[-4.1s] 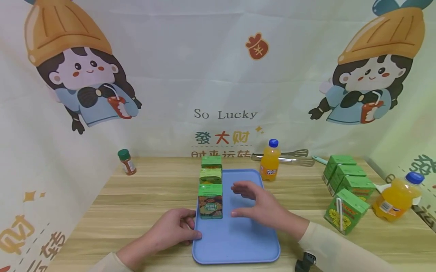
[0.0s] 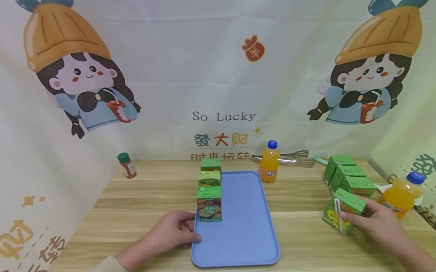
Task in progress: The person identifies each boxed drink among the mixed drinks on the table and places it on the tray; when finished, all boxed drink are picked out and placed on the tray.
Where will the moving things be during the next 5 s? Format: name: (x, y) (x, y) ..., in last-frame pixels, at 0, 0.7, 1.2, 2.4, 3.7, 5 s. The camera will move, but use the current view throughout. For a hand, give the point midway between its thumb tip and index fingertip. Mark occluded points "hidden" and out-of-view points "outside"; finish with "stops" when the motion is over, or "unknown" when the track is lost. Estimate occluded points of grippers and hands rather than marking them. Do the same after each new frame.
green chrysanthemum tea carton: (343, 211) (325, 205) (294, 192) (254, 176) (241, 172) (241, 171)
right hand: (329, 198) (311, 192) (281, 180) (244, 167) (232, 163) (235, 161)

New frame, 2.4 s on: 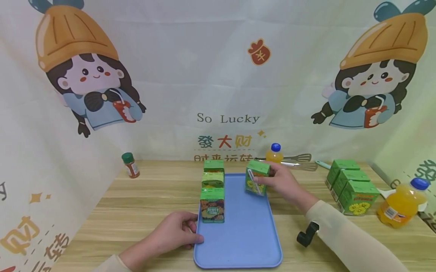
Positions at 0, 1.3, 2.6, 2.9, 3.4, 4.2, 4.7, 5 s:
green chrysanthemum tea carton: (258, 178) (244, 174) stops
right hand: (247, 169) (235, 165) (238, 162) (239, 163) (247, 169) (272, 180) (289, 182) (302, 183)

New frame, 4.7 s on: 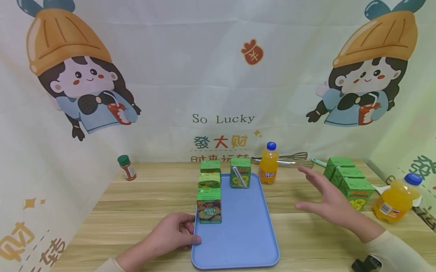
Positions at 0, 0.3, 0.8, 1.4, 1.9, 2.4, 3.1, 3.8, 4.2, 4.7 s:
green chrysanthemum tea carton: (356, 192) (356, 192) (356, 192) (349, 195) (350, 195) (351, 196) (351, 198) (347, 200) (344, 200) (343, 201)
right hand: (285, 181) (298, 181) (318, 179) (327, 186) (332, 187) (334, 188) (335, 187) (327, 186) (325, 186) (320, 191)

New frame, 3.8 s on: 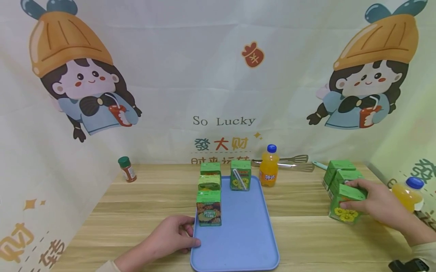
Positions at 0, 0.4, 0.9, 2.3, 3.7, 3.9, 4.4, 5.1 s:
green chrysanthemum tea carton: (347, 203) (344, 203) (344, 204) (320, 201) (254, 188) (250, 189) (245, 189) (243, 189)
right hand: (328, 189) (326, 189) (321, 193) (303, 195) (241, 184) (237, 185) (233, 185) (231, 185)

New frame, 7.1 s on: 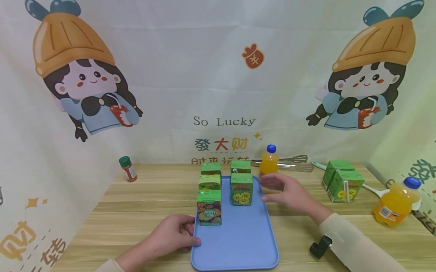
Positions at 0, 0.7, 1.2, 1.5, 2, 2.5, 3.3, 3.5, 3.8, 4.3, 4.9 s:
green chrysanthemum tea carton: (345, 187) (345, 187) (345, 187) (345, 187) (345, 187) (339, 186) (339, 187) (340, 187) (340, 187) (338, 189) (334, 191)
right hand: (253, 184) (273, 183) (287, 182) (295, 181) (308, 176) (317, 176) (322, 178) (322, 178) (322, 178) (318, 180) (313, 179)

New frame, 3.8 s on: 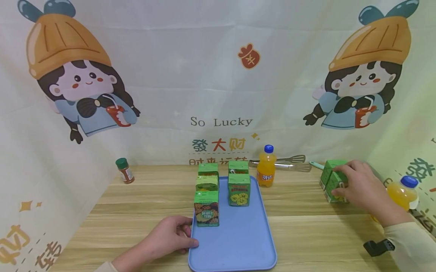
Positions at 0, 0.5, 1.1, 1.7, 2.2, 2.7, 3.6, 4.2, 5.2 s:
green chrysanthemum tea carton: (336, 187) (334, 189) (330, 191) (326, 191) (324, 192) (321, 192) (298, 194) (276, 195) (244, 202)
right hand: (319, 178) (316, 180) (311, 179) (310, 179) (307, 184) (305, 187) (285, 187) (264, 188) (234, 196)

